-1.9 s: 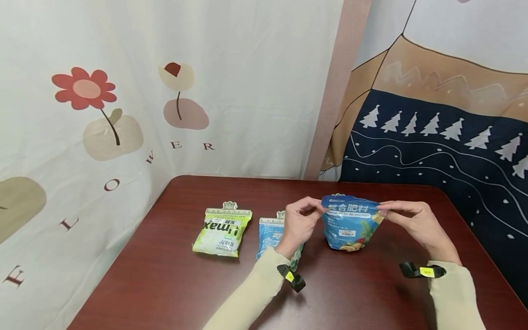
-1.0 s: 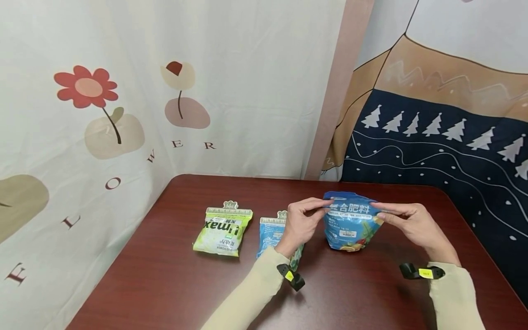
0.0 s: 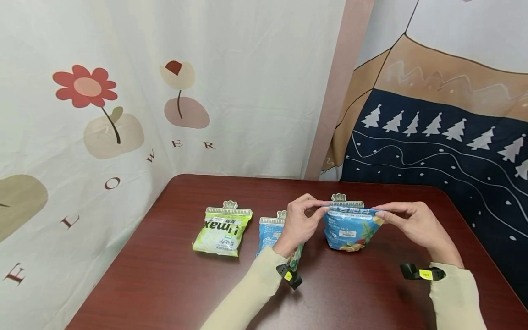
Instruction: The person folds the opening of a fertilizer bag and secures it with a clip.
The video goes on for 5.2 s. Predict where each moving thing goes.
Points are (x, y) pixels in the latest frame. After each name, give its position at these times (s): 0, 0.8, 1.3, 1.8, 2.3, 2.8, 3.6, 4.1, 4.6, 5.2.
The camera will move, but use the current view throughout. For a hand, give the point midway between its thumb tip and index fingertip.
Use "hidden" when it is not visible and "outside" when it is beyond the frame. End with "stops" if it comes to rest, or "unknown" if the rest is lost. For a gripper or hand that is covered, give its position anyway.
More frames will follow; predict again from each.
left hand: (324, 206) (332, 210) (347, 213) (346, 214) (342, 214) (338, 212) (332, 212) (330, 211) (327, 211) (324, 213)
right hand: (369, 212) (362, 212) (350, 214) (349, 214) (353, 214) (358, 213) (363, 211) (367, 212) (369, 212) (375, 213)

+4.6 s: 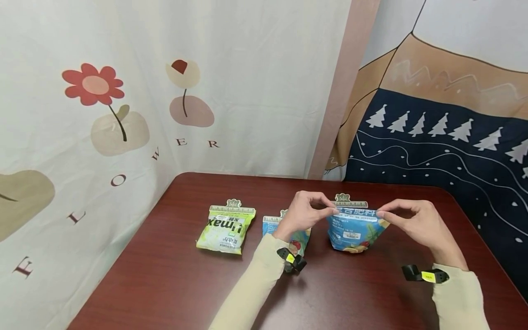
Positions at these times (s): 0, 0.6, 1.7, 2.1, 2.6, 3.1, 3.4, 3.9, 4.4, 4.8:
left hand: (331, 211) (327, 212) (326, 210) (325, 197) (329, 187) (334, 187) (336, 193) (337, 200) (339, 199) (343, 200)

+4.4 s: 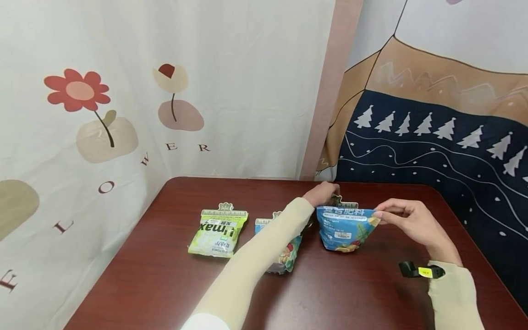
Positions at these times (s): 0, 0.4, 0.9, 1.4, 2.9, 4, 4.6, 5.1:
piano-key patterned clip: (337, 204) (339, 204) (338, 200) (331, 195) (323, 188) (330, 202) (337, 207) (344, 209)
left hand: (331, 200) (334, 200) (331, 195) (323, 188) (309, 183) (317, 196) (324, 201) (332, 203)

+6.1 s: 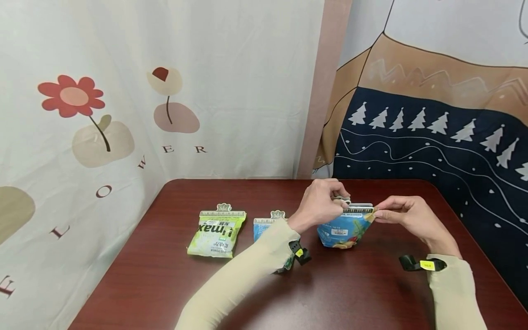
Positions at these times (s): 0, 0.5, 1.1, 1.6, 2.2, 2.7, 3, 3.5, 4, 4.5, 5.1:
blue fertilizer bag: (342, 228) (342, 229) (342, 228) (342, 228) (341, 226) (340, 226) (340, 231) (342, 239) (341, 242) (339, 247) (338, 248)
piano-key patterned clip: (346, 208) (349, 209) (346, 208) (344, 207) (343, 203) (340, 200) (339, 201) (339, 206) (337, 211) (333, 219) (332, 221)
left hand: (340, 202) (344, 204) (346, 204) (324, 202) (313, 206) (310, 202) (310, 203) (311, 209) (311, 217) (306, 226) (304, 223)
right hand: (368, 212) (370, 212) (364, 210) (364, 209) (362, 207) (360, 206) (358, 207) (356, 212) (353, 217) (350, 225) (350, 228)

